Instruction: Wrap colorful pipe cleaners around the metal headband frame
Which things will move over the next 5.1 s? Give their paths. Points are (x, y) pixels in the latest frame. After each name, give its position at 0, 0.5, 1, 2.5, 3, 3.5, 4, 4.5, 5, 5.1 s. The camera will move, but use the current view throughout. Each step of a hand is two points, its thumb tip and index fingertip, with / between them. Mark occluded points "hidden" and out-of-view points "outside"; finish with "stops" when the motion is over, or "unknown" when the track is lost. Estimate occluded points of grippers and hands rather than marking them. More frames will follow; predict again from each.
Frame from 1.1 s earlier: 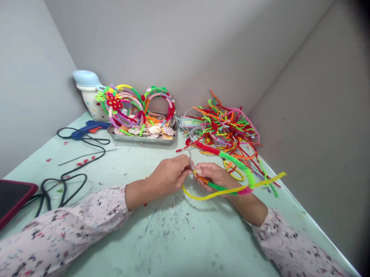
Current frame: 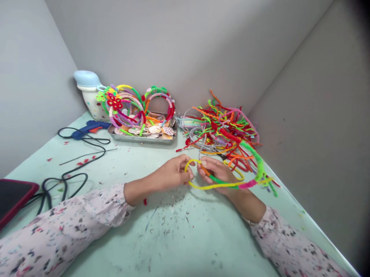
metal headband wrapped in multicolored pipe cleaners: (260, 169) (265, 177) (211, 206) (184, 225) (202, 221) (197, 220) (199, 218) (218, 200) (230, 175) (233, 169)
yellow pipe cleaner: (206, 188) (173, 171) (185, 182) (195, 183) (194, 181) (196, 183) (196, 184) stops
left hand: (195, 175)/(195, 168) (177, 153)/(178, 145) (194, 167)/(195, 169) (191, 166)/(189, 167) (192, 164)/(191, 165) (189, 163)/(189, 168) (188, 164)/(189, 168) (191, 164)/(191, 167) stops
right hand: (201, 162)/(203, 171) (208, 155)/(207, 162) (201, 160)/(200, 166) (192, 168)/(192, 174) (194, 166)/(194, 175) (192, 168)/(193, 177) stops

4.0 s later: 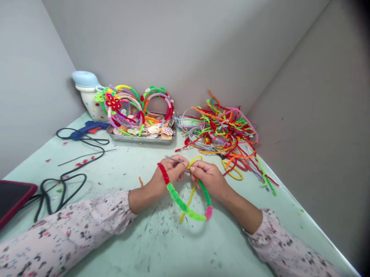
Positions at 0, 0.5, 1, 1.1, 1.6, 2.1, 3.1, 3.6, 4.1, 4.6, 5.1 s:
metal headband wrapped in multicolored pipe cleaners: (198, 217) (217, 199) (228, 175) (232, 169) (239, 151) (236, 151) (180, 220) (181, 224) (184, 226) (188, 230) (198, 229)
yellow pipe cleaner: (195, 184) (195, 185) (195, 186) (195, 186) (196, 187) (196, 185) (211, 159) (210, 163) (209, 163) (207, 164) (205, 164)
left hand: (187, 164)/(188, 168) (190, 164)/(189, 167) (191, 164)/(190, 168) (191, 164)/(190, 167) (192, 164)/(191, 168) (192, 164)/(190, 169) (192, 161)/(189, 172) (192, 168)/(188, 175) (190, 171)/(189, 175) (190, 172)/(187, 176) (188, 173)/(186, 177)

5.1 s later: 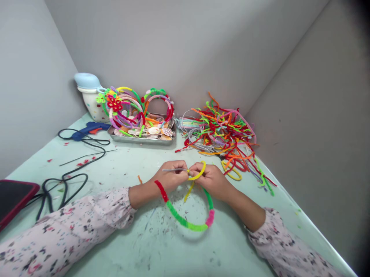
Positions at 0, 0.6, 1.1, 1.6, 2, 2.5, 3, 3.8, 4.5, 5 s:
metal headband wrapped in multicolored pipe cleaners: (197, 228) (218, 208) (229, 184) (235, 147) (210, 141) (205, 145) (194, 151) (192, 147) (193, 149) (193, 150)
yellow pipe cleaner: (204, 165) (206, 167) (208, 166) (209, 159) (200, 149) (201, 149) (192, 151) stops
left hand: (187, 174)/(185, 177) (192, 177)/(186, 181) (191, 175)/(187, 181) (192, 167)/(191, 166) (189, 161)/(187, 164) (188, 161)/(185, 161) (188, 160)/(186, 165) (186, 165)/(186, 166) (190, 167)/(187, 168) (192, 169)/(187, 169)
right hand: (190, 173)/(189, 178) (192, 175)/(193, 181) (194, 176)/(195, 179) (197, 168)/(194, 172) (204, 161)/(199, 150) (214, 155)/(214, 148) (194, 167)/(190, 164) (192, 168)/(188, 166) (192, 169)/(192, 168) (194, 170)/(193, 170)

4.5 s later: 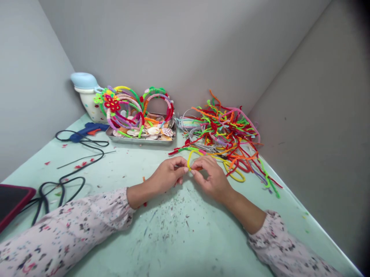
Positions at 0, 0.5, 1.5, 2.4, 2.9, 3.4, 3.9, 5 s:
yellow pipe cleaner: (191, 152) (192, 153) (194, 152) (196, 152) (190, 144) (187, 127) (186, 134) (185, 130)
left hand: (191, 169)/(188, 170) (193, 172)/(189, 171) (192, 172)/(190, 172) (192, 172)/(194, 173) (190, 167)/(188, 161) (193, 171)/(190, 163) (190, 170)/(193, 169) (192, 169)/(192, 168)
right hand: (194, 171)/(193, 170) (195, 172)/(194, 172) (196, 170)/(196, 171) (197, 170)/(196, 172) (197, 172)/(194, 173) (200, 165)/(198, 166) (197, 171)/(195, 168) (197, 168)/(195, 166)

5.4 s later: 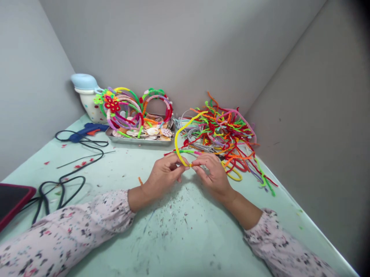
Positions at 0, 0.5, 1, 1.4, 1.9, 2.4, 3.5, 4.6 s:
yellow pipe cleaner: (180, 130) (181, 128) (179, 128) (179, 129) (179, 129) (181, 131) (181, 131) (151, 209)

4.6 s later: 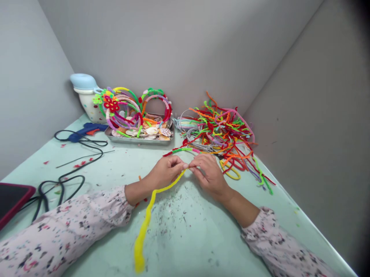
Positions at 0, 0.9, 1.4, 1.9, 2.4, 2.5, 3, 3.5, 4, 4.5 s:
yellow pipe cleaner: (150, 206) (164, 174) (155, 193) (154, 213) (151, 211) (148, 212) (156, 197) (155, 215) (153, 217) (161, 219)

